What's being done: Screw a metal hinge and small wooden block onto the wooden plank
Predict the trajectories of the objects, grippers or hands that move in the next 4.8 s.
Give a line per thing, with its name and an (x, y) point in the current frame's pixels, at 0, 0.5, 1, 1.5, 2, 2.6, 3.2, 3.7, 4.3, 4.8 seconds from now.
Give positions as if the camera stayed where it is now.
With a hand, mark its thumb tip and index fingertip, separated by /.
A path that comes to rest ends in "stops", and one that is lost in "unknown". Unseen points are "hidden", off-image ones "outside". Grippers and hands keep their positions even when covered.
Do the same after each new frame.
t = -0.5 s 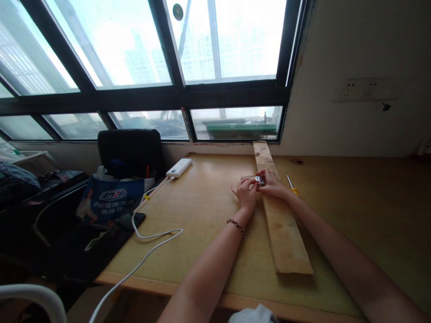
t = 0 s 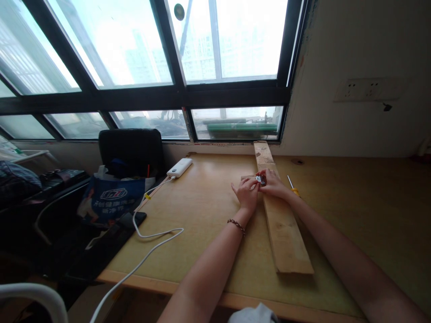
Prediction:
left hand: (259, 183)/(260, 182) (259, 184)/(260, 183) (257, 182)/(258, 181) (234, 175)/(234, 175) (223, 183)/(224, 184) (254, 179)/(253, 180) (256, 181)/(259, 179) stops

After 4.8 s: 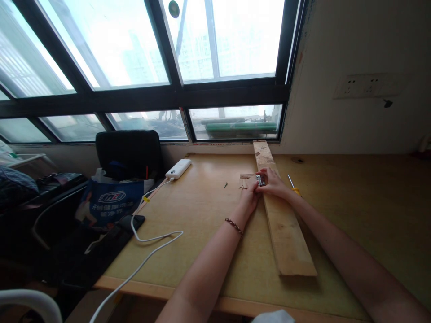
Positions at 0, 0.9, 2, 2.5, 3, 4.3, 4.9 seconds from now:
right hand: (258, 190)/(259, 173) (258, 188)/(260, 180) (257, 190)/(258, 182) stops

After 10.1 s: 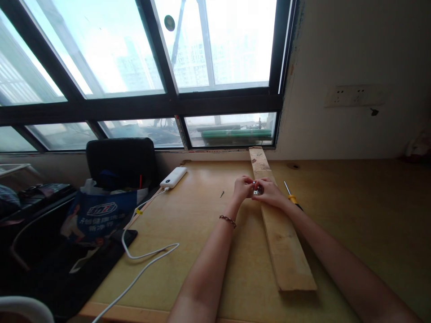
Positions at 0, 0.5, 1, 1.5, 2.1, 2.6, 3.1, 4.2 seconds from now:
left hand: (254, 185)/(255, 184) (256, 187)/(256, 185) (256, 186)/(255, 185) (255, 186)/(255, 186) (255, 186)/(254, 185) (255, 186)/(254, 186) (256, 185)/(255, 184) (220, 194)/(217, 193)

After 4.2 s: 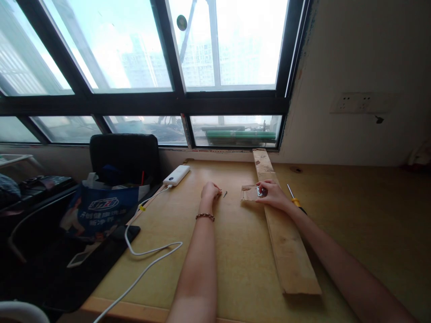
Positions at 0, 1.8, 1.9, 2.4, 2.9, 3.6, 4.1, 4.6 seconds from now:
small wooden block: (249, 193) (210, 193) (211, 193) stops
yellow and black screwdriver: (296, 201) (296, 201) (296, 201) (296, 201) (296, 201) (297, 199) (298, 194) (310, 161)
left hand: (223, 193)/(220, 192) (207, 201)/(208, 185) (207, 202)/(209, 186) unknown
right hand: (257, 201)/(257, 190) (257, 199)/(255, 186) (257, 199)/(255, 186) (257, 199)/(255, 186) (263, 189)/(262, 179) (295, 199)/(296, 196) (298, 193)/(298, 187) (305, 166)/(303, 159)

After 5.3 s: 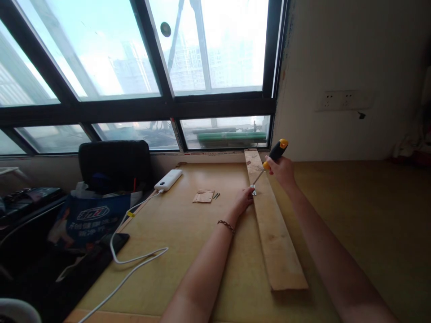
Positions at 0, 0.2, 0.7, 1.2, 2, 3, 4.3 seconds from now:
right hand: (266, 156)/(269, 166) (265, 157)/(268, 167) (257, 161)/(262, 162) (259, 157)/(266, 163) (256, 163)/(266, 160) (265, 157)/(273, 156) (258, 164)/(269, 162)

